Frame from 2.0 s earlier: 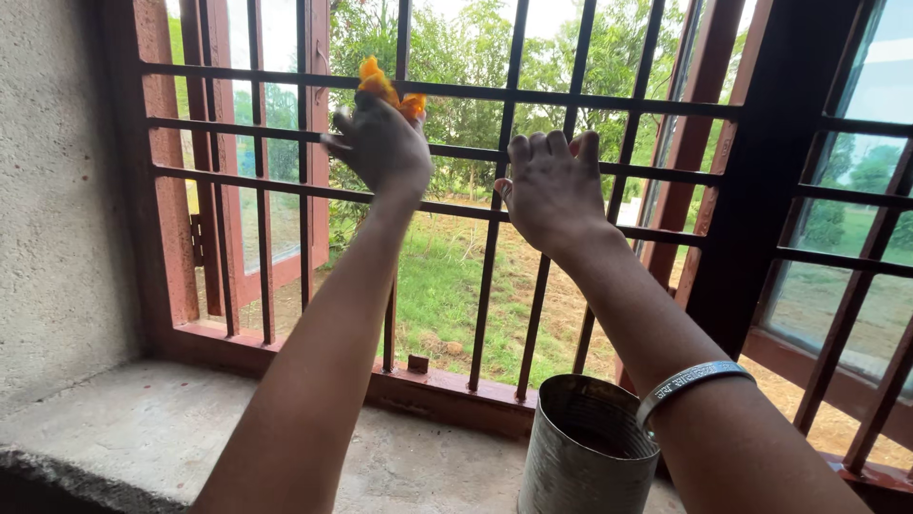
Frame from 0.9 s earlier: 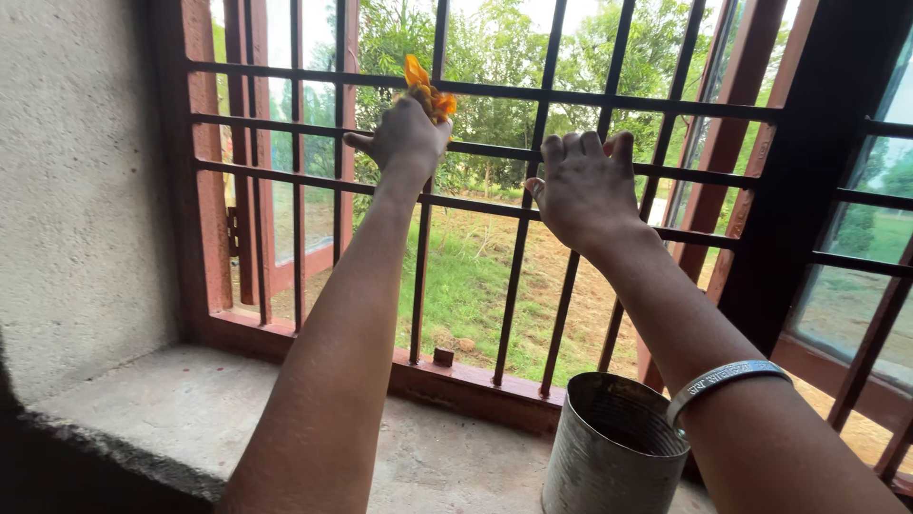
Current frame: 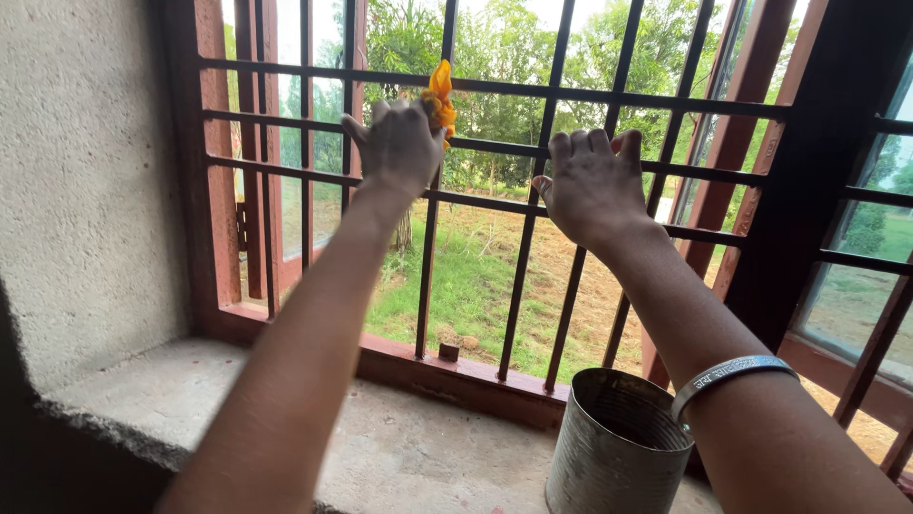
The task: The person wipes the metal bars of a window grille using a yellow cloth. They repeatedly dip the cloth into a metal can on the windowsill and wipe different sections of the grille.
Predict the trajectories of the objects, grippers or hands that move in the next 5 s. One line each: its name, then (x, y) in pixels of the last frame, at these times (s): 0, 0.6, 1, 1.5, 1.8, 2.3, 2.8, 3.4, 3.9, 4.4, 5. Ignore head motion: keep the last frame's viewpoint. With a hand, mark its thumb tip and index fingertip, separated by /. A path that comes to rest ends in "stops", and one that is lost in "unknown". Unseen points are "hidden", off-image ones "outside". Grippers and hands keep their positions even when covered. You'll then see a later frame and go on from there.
yellow cloth: (439, 103) (394, 109) (405, 115) (406, 115) (409, 116) (424, 121) (467, 130) (528, 137) (529, 136) (528, 137) (559, 130)
left hand: (442, 132)/(422, 121) (394, 129)/(372, 114) (395, 138)/(379, 119) (393, 132)/(381, 120) (393, 132)/(381, 121) (411, 133)/(396, 127) (460, 140)/(439, 131) (513, 141)/(499, 134) (514, 143)/(497, 135) (513, 147)/(496, 134) (591, 117)/(589, 130)
right hand: (540, 184)/(559, 143) (539, 183)/(559, 144) (540, 182)/(559, 142) (542, 182)/(560, 140) (543, 183)/(560, 141) (545, 183)/(559, 141) (542, 184)/(561, 142) (541, 184)/(558, 136) (543, 184)/(558, 138) (539, 187)/(557, 141) (536, 157)/(555, 102)

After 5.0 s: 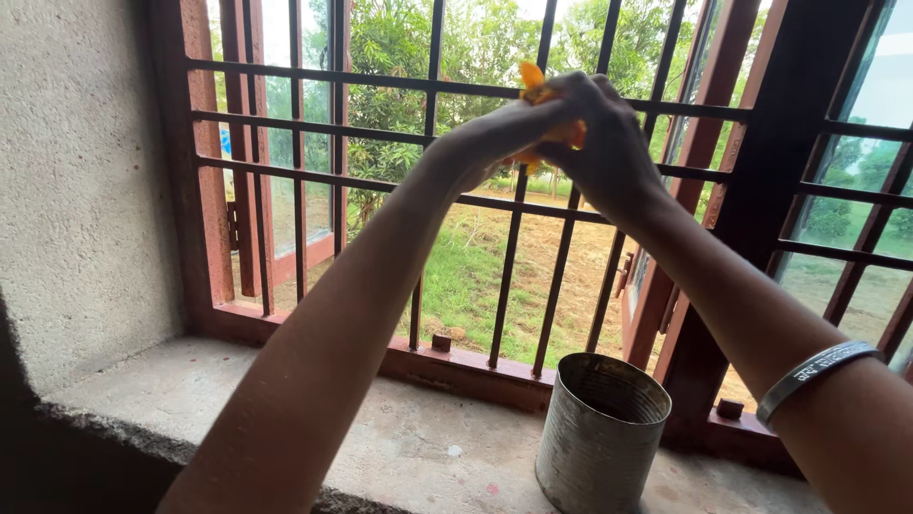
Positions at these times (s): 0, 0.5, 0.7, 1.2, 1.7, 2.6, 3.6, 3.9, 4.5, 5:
yellow cloth: (545, 121) (527, 159) (534, 157) (572, 164) (653, 170) (667, 171) (633, 167) (711, 176) (715, 178) (683, 176)
left hand: (575, 109)/(573, 121) (536, 197)/(501, 149) (538, 192)/(502, 140) (539, 191)/(497, 141) (539, 192)/(498, 137) (638, 152)/(587, 121) (628, 159)/(596, 135) stops
right hand: (523, 148)/(541, 94) (526, 169)/(526, 138) (540, 166)/(544, 142) (579, 164)/(588, 148) (654, 170)/(668, 147) (673, 181)/(688, 147) (630, 167)/(645, 148) (699, 179)/(718, 152) (718, 188)/(726, 156) (680, 172)/(692, 158)

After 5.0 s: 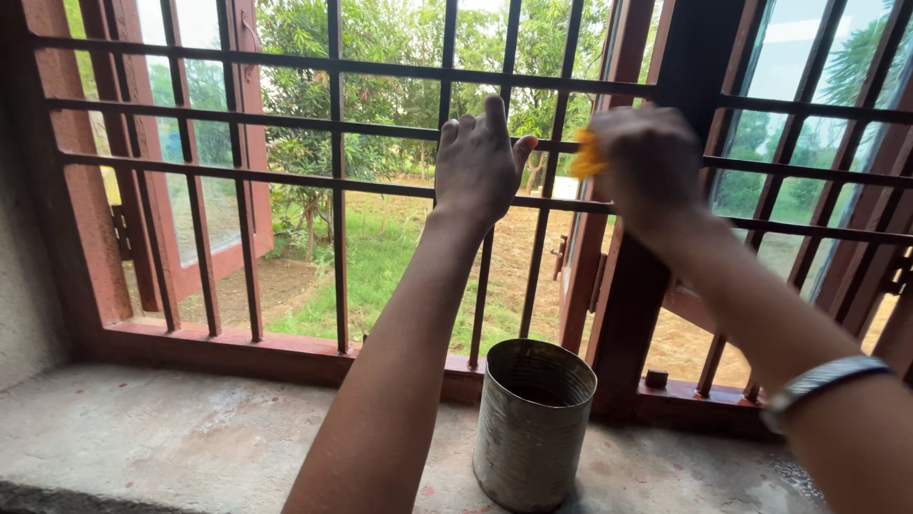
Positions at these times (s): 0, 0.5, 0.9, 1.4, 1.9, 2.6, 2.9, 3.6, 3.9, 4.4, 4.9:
yellow cloth: (588, 154) (566, 155) (577, 170) (548, 389) (547, 360) (545, 313) (545, 331) (535, 339) (534, 341) (538, 327) (535, 304)
left hand: (534, 139)/(499, 114) (533, 141)/(499, 117) (532, 145)/(497, 116) (537, 293)/(512, 273) (544, 337)/(529, 341) (541, 274)/(525, 309) (551, 295)/(536, 309) (549, 325)/(525, 293) (538, 331)/(526, 307) (546, 323)/(531, 305) (555, 296)/(537, 282)
right hand: (585, 150)/(595, 135) (564, 146)/(574, 134) (569, 187)/(580, 156) (539, 392)/(515, 379) (537, 393)/(536, 384) (517, 325)/(526, 316) (522, 336)/(531, 319) (512, 346)/(526, 325) (511, 340)/(523, 348) (513, 346)/(517, 300) (506, 335)/(535, 262)

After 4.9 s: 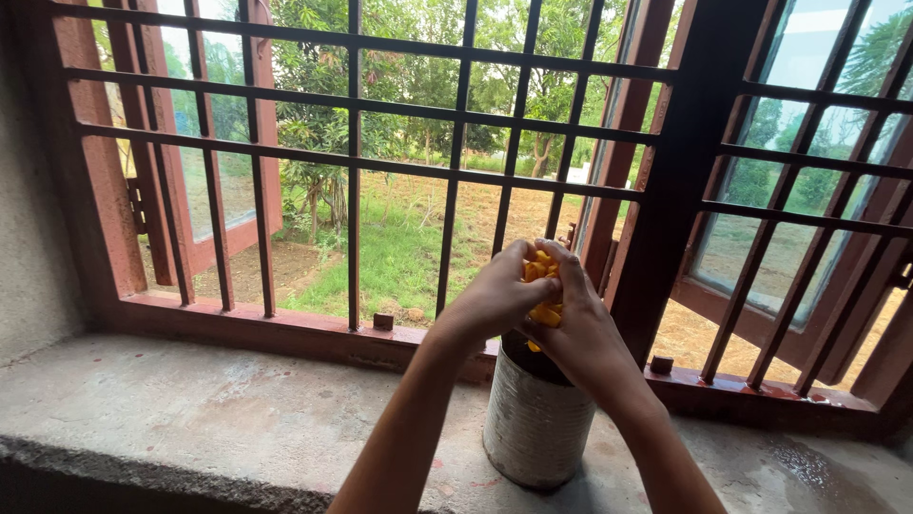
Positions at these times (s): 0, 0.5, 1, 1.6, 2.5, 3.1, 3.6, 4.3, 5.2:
yellow cloth: (542, 290) (549, 300) (540, 302) (545, 293) (482, 172) (441, 91) (450, 102) (392, 96) (451, 112)
left hand: (562, 282)/(544, 268) (568, 301)/(545, 286) (549, 307)/(528, 299) (570, 313)/(552, 274) (476, 90)/(456, 74) (459, 104)/(434, 96) (447, 122)/(446, 95) (369, 115)/(382, 80) (448, 126)/(438, 89)
right hand: (512, 319)/(543, 247) (522, 321)/(540, 282) (515, 315)/(541, 330) (515, 326)/(538, 271) (533, 125)/(576, 110) (530, 124)/(571, 106) (532, 124)/(572, 105) (531, 126)/(568, 103) (529, 127)/(580, 120)

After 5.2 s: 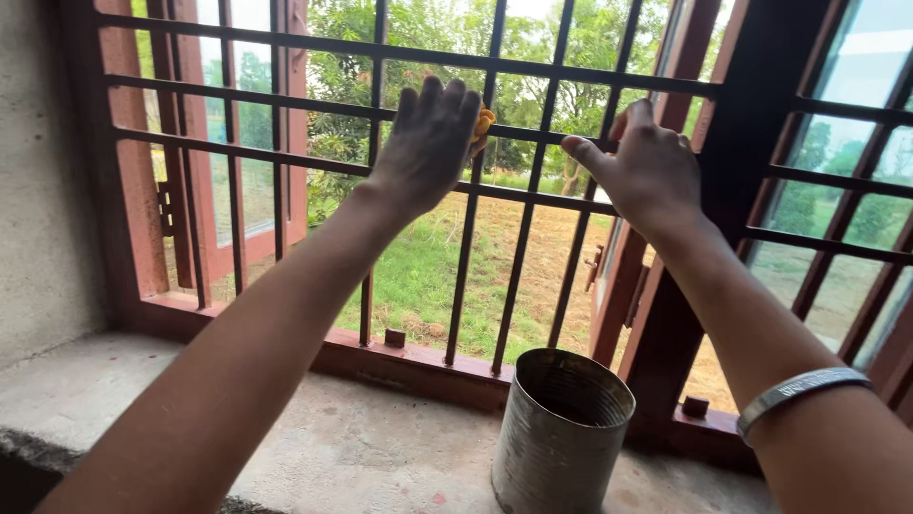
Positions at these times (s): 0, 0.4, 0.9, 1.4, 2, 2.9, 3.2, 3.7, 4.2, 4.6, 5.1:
yellow cloth: (479, 130) (471, 129) (435, 122) (424, 125) (434, 124) (454, 120) (433, 124) (395, 106) (388, 135) (382, 128) (386, 150)
left hand: (475, 144)/(466, 107) (479, 144)/(469, 108) (442, 138)/(426, 106) (431, 135)/(410, 99) (443, 143)/(417, 115) (448, 134)/(439, 92) (436, 138)/(422, 102) (387, 124)/(368, 96) (377, 153)/(363, 125) (386, 151)/(344, 122) (388, 168)/(358, 143)
right hand: (562, 149)/(617, 143) (561, 147)/(619, 139) (568, 145)/(620, 167) stops

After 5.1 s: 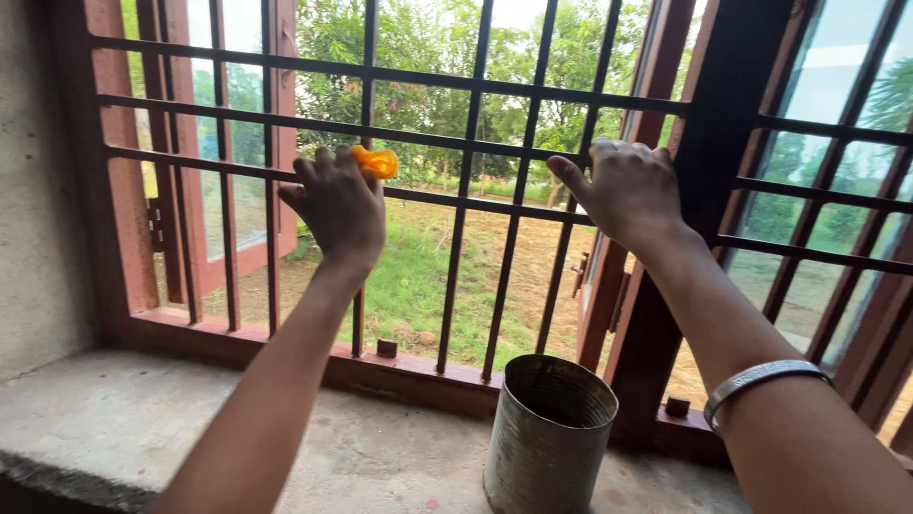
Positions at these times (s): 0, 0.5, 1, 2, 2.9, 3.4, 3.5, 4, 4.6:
yellow cloth: (374, 163) (366, 163) (364, 243) (416, 272) (504, 217) (463, 225) (507, 234) (418, 238) (432, 278)
left hand: (376, 180)/(346, 156) (368, 175)/(337, 159) (368, 268)/(343, 243) (423, 229)/(441, 231) (459, 271)/(466, 291) (458, 272)/(463, 291) (460, 271)/(466, 292) (460, 272)/(466, 289) (407, 300)/(421, 290)
right hand: (552, 166)/(601, 181) (552, 167)/(603, 184) (551, 173)/(602, 186) (411, 277)/(383, 221) (505, 235)/(500, 202) (474, 235)/(468, 191) (522, 245)/(510, 205) (437, 241)/(424, 210) (456, 264)/(439, 242)

